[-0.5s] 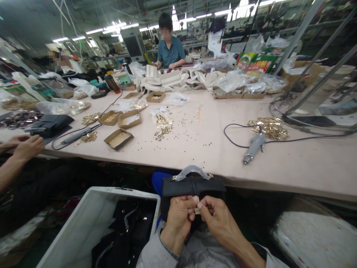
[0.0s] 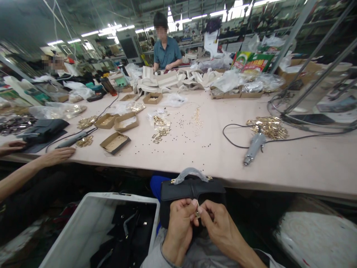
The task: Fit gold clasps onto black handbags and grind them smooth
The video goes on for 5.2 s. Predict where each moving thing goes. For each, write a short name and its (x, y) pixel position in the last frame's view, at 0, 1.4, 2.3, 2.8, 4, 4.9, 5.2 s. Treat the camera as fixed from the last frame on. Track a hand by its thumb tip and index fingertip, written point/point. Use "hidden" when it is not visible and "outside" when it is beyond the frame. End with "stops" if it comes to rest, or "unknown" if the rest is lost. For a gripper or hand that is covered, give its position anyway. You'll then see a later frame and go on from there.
black handbag with wrapped handle: (193, 194) (193, 194) (192, 208) (192, 200) (192, 192) (178, 174) (177, 174)
gold clasp: (197, 213) (197, 211) (191, 201) (187, 172) (186, 165) (170, 164) (170, 162)
left hand: (201, 199)/(198, 207) (199, 200)/(195, 209) (193, 195)/(191, 200) (190, 174)/(189, 175) (188, 169)/(188, 168) (167, 172)/(171, 165) (169, 169)/(170, 164)
right hand: (198, 207)/(200, 223) (197, 207)/(199, 226) (199, 201)/(189, 205) (187, 171)/(187, 174) (186, 159)/(189, 166) (161, 129)/(164, 128) (163, 126)/(167, 127)

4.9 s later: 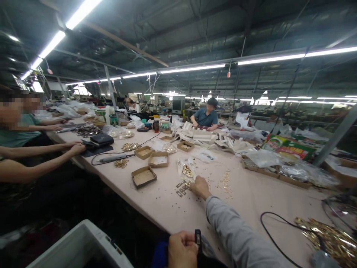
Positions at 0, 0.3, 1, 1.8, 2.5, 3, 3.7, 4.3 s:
black handbag with wrapped handle: (205, 261) (203, 259) outside outside outside outside outside outside
gold clasp: (198, 237) (197, 234) (200, 228) hidden hidden hidden hidden hidden
gold rectangular slotted plate: hidden hidden (207, 221) (205, 234) (210, 239) (212, 240) (214, 248) (211, 250)
gold rectangular slotted plate: hidden (194, 187) (207, 203) stops
left hand: (192, 248)/(198, 240) (193, 244)/(197, 237) (199, 235)/(199, 231) (209, 238)/(209, 238) (211, 246)/(213, 249) (214, 246)/(216, 245) (217, 253)/(219, 252) (214, 251)/(216, 244)
right hand: (192, 183)/(195, 182) (194, 180)/(197, 182) (206, 218)/(206, 218) (205, 225)/(205, 234) (214, 235)/(208, 234) (216, 237)/(211, 237) (221, 250)/(213, 244) (211, 240)/(208, 240)

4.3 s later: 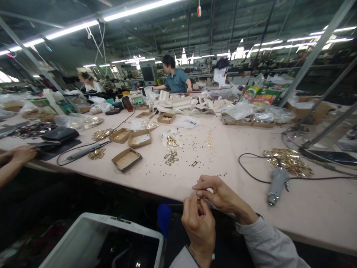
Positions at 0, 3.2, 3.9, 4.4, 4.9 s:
black handbag with wrapped handle: (221, 242) hidden (211, 227) stops
grey corded electric rotary tool: (277, 185) (237, 145) (227, 169) stops
right hand: (197, 193)/(195, 194) (236, 141)/(236, 138) (226, 166)/(226, 158) stops

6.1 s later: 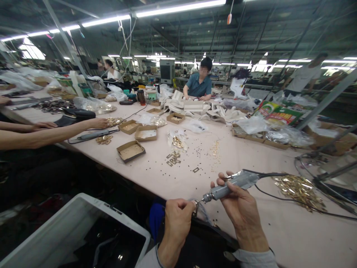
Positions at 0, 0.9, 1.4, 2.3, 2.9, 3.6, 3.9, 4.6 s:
right hand: (230, 182)/(231, 174) (214, 185)/(220, 173) (219, 181)/(224, 169) (227, 182)/(232, 173) (227, 183)/(233, 173) (226, 182)/(232, 172) (225, 182)/(231, 172) (224, 180)/(229, 171)

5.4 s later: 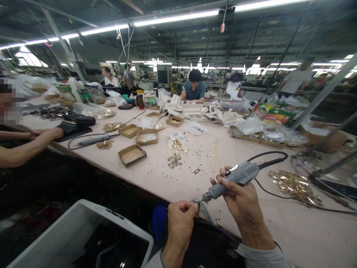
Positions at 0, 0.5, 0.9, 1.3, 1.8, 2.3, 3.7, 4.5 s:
black handbag with wrapped handle: (205, 246) (204, 244) (204, 243) (204, 242) (204, 242) (203, 242) (208, 248) (212, 248)
grey corded electric rotary tool: (233, 180) (233, 181) (233, 182) (234, 183) (234, 184) (235, 185) (221, 189) (260, 183)
left hand: (197, 204)/(199, 211) (198, 202)/(198, 210) (198, 201)/(198, 209) (199, 202)/(198, 209) (198, 202)/(198, 209) (198, 200)/(197, 209) (201, 213)/(202, 211) (200, 209)/(198, 208)
right hand: (224, 178)/(229, 169) (226, 179)/(230, 170) (226, 180)/(230, 171) (227, 180)/(231, 171) (227, 181)/(232, 172) (228, 182)/(233, 173) (208, 200)/(210, 183) (251, 177)/(256, 173)

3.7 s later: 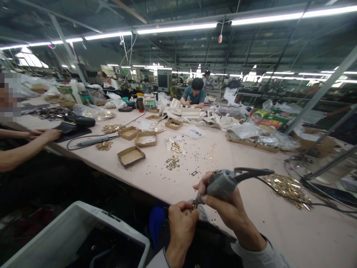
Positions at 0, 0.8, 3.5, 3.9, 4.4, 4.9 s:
black handbag with wrapped handle: (204, 246) (207, 246) hidden (203, 222) stops
gold rectangular slotted plate: (194, 206) (195, 205) hidden (192, 195) stops
grey corded electric rotary tool: (216, 187) (253, 184) (232, 164) (224, 179) (219, 184) (219, 183)
right hand: (204, 197)/(206, 181) (245, 179)/(250, 175) (231, 159)/(234, 159) (222, 174)/(225, 170) (216, 179)/(219, 175) (215, 178)/(219, 174)

